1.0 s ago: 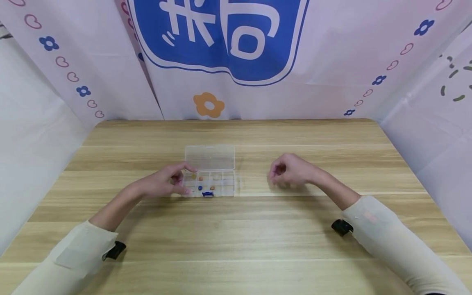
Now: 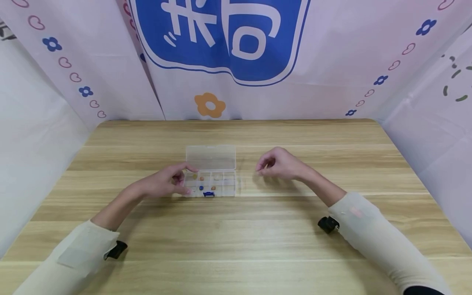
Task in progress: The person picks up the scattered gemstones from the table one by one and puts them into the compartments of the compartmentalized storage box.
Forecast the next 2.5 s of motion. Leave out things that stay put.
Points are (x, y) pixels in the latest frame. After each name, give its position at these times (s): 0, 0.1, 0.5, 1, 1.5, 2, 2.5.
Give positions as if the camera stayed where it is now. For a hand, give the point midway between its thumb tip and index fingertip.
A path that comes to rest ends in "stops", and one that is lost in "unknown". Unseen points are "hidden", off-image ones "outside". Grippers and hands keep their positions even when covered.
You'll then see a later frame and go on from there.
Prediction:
small pale translucent gemstone: (257, 173) (254, 172) (246, 173) (235, 177) (228, 180) hidden hidden
right hand: (251, 173) (249, 173) (240, 174) (230, 178) stops

